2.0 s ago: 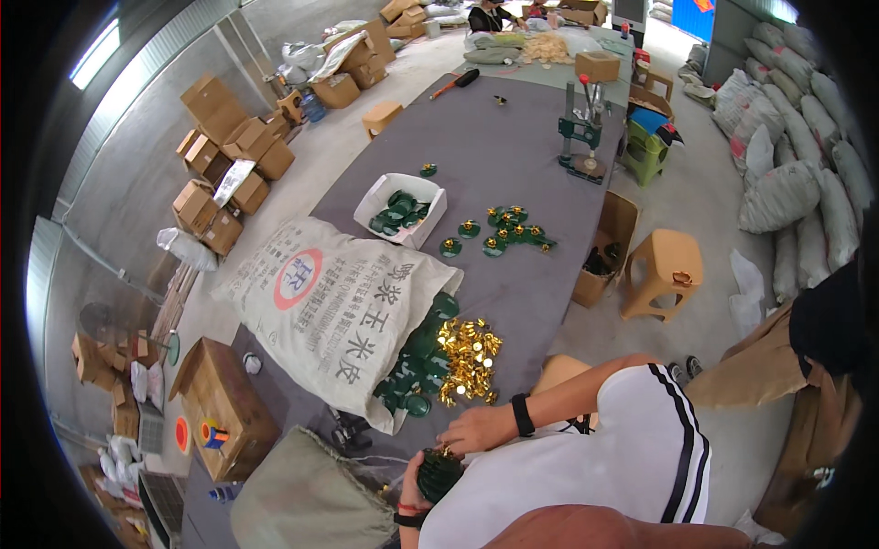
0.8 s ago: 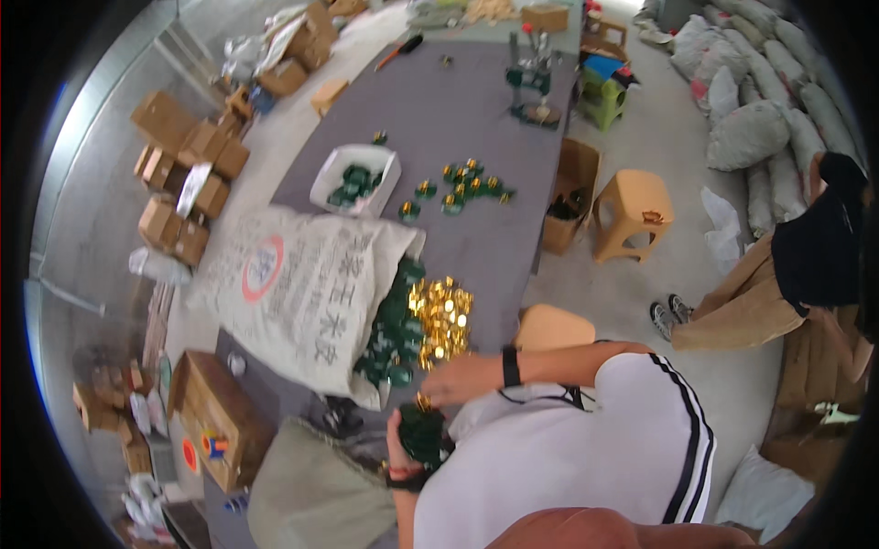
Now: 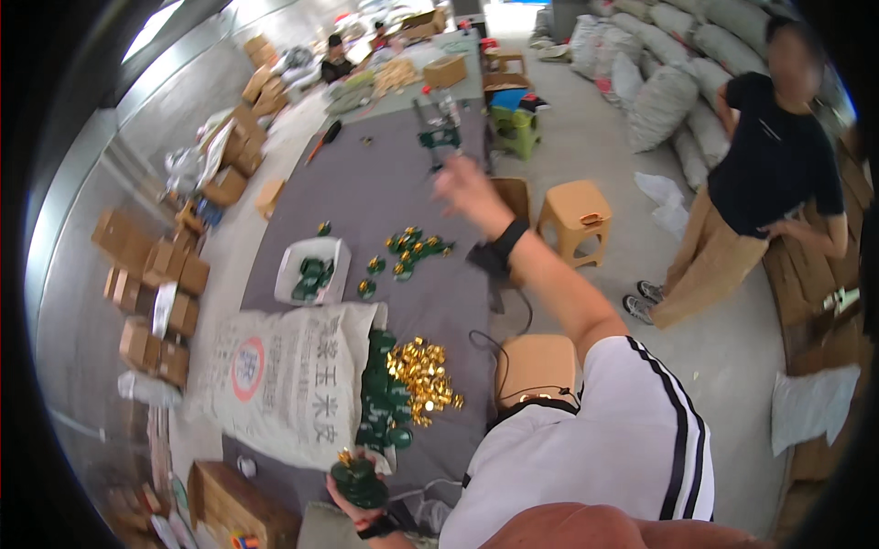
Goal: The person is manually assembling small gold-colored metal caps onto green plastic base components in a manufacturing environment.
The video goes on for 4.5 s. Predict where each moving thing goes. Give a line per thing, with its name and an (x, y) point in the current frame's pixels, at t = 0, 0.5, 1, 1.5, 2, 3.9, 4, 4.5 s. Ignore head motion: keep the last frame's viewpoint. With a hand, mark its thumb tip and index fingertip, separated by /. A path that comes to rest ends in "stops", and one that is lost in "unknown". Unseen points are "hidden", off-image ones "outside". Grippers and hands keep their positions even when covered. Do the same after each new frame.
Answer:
stack of green plastic discs: (358, 483) (368, 467) (426, 496) (453, 485) (447, 475) (407, 462) (408, 460) (422, 470)
left hand: (327, 476)/(348, 452) (331, 459)/(354, 438) (389, 473)/(421, 458) (429, 460)/(462, 452) (425, 449)/(444, 446) (375, 465)/(391, 440) (376, 461)/(393, 437) (392, 456)/(411, 436)
right hand: (442, 188)/(447, 172) (380, 412)/(361, 372) (427, 481)/(414, 463) (452, 465)/(458, 457) (432, 440)/(436, 435) (429, 350)/(436, 340) (425, 351)/(435, 344) (403, 447)/(410, 434)

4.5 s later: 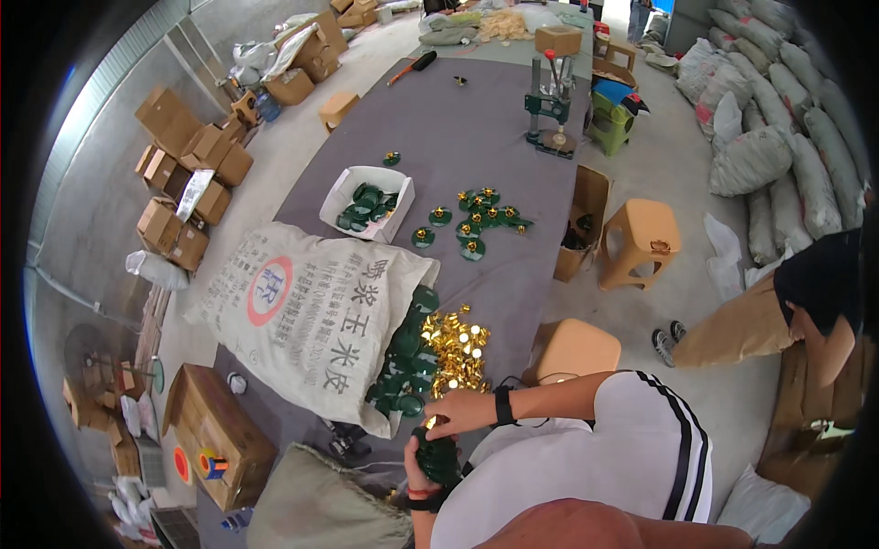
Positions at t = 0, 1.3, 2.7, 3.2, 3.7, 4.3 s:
stack of green plastic discs: (437, 458) (452, 540) (453, 463) (444, 455) (440, 446) (451, 416)
left hand: (411, 437)/(435, 419) (433, 525)/(467, 511) (429, 436)/(462, 424) (417, 427)/(455, 418) (407, 420)/(447, 404) (424, 385)/(466, 378)
right hand: (430, 436)/(438, 420) (476, 537)/(472, 528) (478, 447)/(476, 440) (473, 441)/(468, 436) (461, 420)/(455, 413) (480, 394)/(475, 389)

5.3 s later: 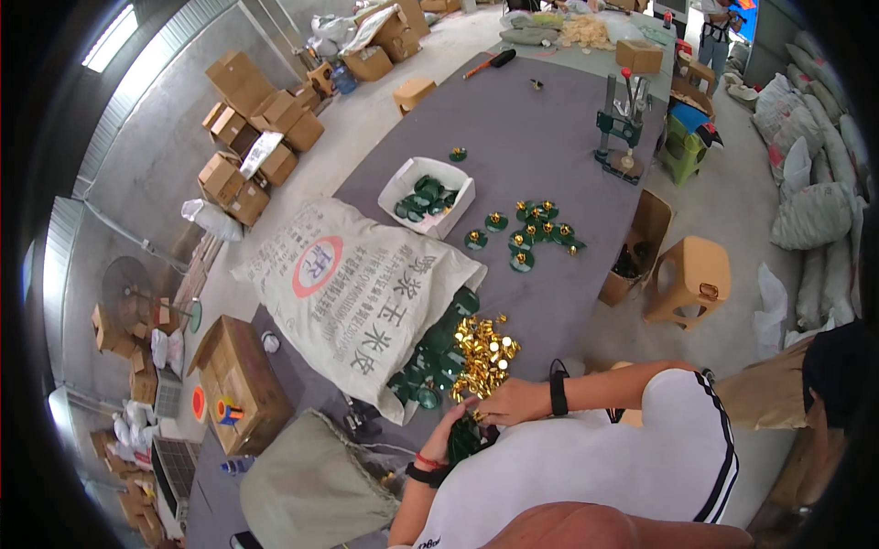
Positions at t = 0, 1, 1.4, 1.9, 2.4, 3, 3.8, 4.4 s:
stack of green plastic discs: (464, 439) (482, 416) (454, 423) (460, 416) (464, 418) (480, 424) (457, 432) (445, 434)
green disc with gold cap: hidden (478, 379) (496, 285) (481, 284) stops
green disc with gold cap: hidden hidden hidden hidden (460, 384) (465, 392) (488, 313) (481, 311)
left hand: (460, 406)/(478, 399) (467, 386)/(482, 375) (418, 409)/(449, 386) (428, 399)/(454, 381) (441, 389)/(468, 379) (461, 390)/(475, 383) (424, 411)/(451, 398) (416, 418)/(440, 406)
right hand: (485, 423)/(488, 413) (496, 385)/(503, 395) (506, 297)/(510, 301) (503, 332)/(507, 330) (482, 390)/(482, 386) (487, 401)/(491, 395) (499, 328)/(499, 309) (494, 331)/(494, 331)

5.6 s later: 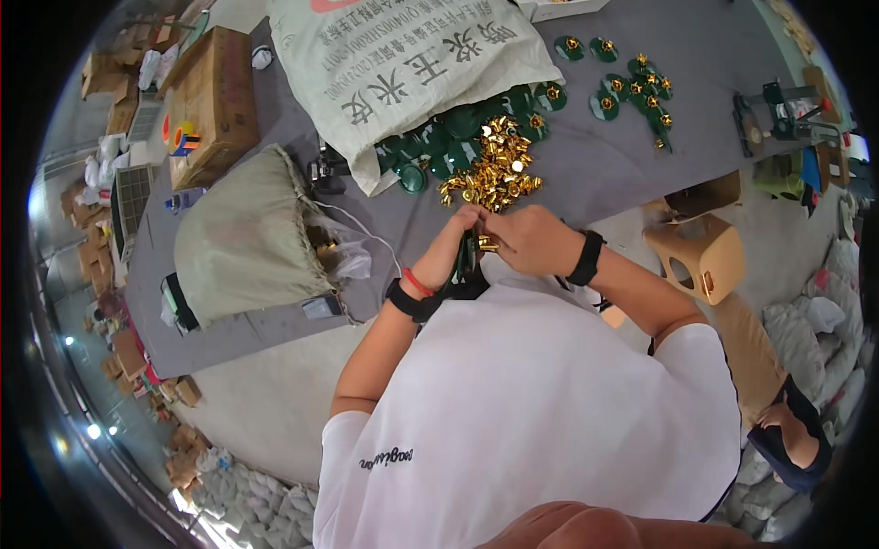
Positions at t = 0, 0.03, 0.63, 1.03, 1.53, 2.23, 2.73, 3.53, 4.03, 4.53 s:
stack of green plastic discs: (466, 258) (469, 257) (462, 254) (431, 243) (438, 238) (436, 248) (478, 253) (431, 243) (425, 229) (429, 231)
green disc with gold cap: (485, 243) (487, 241) (542, 150) (580, 103) stops
green disc with gold cap: hidden hidden hidden hidden (463, 224) (466, 233) (488, 243) (560, 111) stops
left hand: (471, 212)/(491, 220) (472, 212)/(493, 218) (469, 214)/(479, 203) (411, 205)/(442, 202) (427, 194)/(452, 205) (427, 200)/(457, 203) (477, 212)/(488, 195) (418, 216)/(440, 211) (410, 200)/(439, 193) (417, 201)/(449, 198)
right hand: (503, 236)/(491, 229) (502, 233)/(492, 227) (545, 154)/(543, 159) (533, 184)/(541, 176) (472, 232)/(456, 215) (462, 249)/(450, 230) (487, 239)/(488, 237) (521, 178)/(533, 175) (504, 181)/(506, 172) (456, 237)/(446, 213)

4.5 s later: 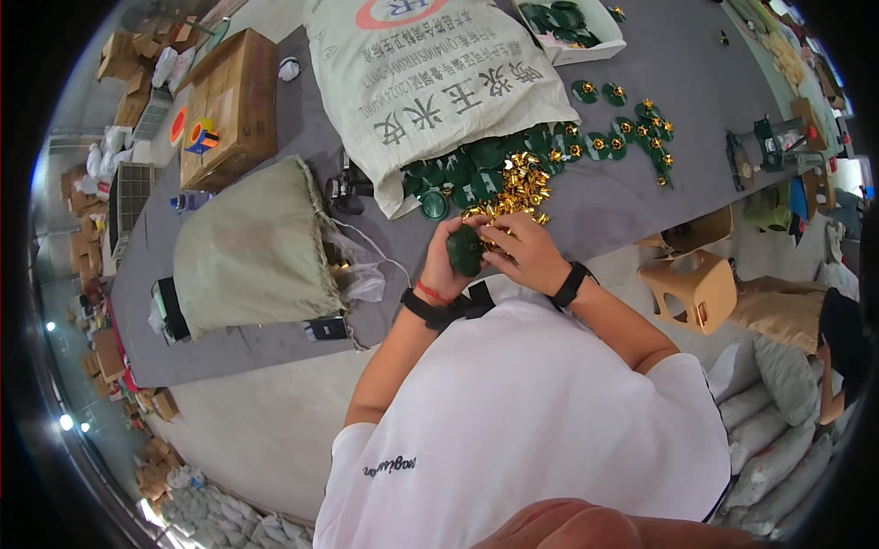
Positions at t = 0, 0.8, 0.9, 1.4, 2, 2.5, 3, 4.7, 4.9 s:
green disc with gold cap: hidden (501, 241) (508, 242) (555, 162) hidden hidden hidden hidden hidden
left hand: (455, 220)/(485, 220) (484, 204)/(498, 200) (493, 208)/(497, 196) (456, 242)/(456, 243) (464, 290)/(461, 288) (457, 287)/(454, 286) (453, 283)/(449, 281) (469, 210)/(492, 207) (462, 225)/(473, 222)
right hand: (492, 256)/(486, 232) (508, 250)/(502, 236) (513, 244)/(505, 244) (555, 153)/(552, 159) (453, 105)/(453, 88) (440, 145)/(442, 114) (466, 127)/(468, 110) (499, 165)/(485, 177) (481, 195)/(476, 200)

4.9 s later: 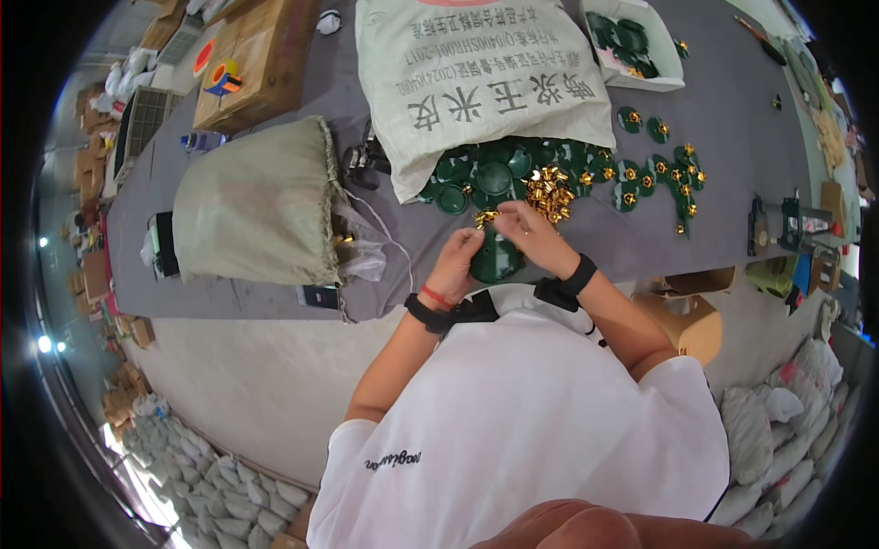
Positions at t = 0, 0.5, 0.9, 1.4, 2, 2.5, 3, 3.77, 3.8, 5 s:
handful of green plastic discs: (494, 255) (432, 275) (428, 284) (453, 234) (458, 234) (449, 244) (453, 256) (431, 259) (430, 261) (424, 233)
left hand: (479, 234)/(490, 232) (409, 260)/(426, 250) (409, 279)/(424, 250) (429, 219)/(448, 214) (426, 196)/(457, 196) (409, 213)/(449, 220) (422, 236)/(451, 244) (403, 240)/(435, 235) (401, 241)/(432, 237) (388, 217)/(410, 223)
right hand: (505, 210)/(499, 210) (507, 156)/(519, 130) (520, 144)/(525, 131) (476, 189)/(475, 172) (474, 240)/(457, 213) (464, 249)/(435, 209) (456, 255)/(439, 208) unknown

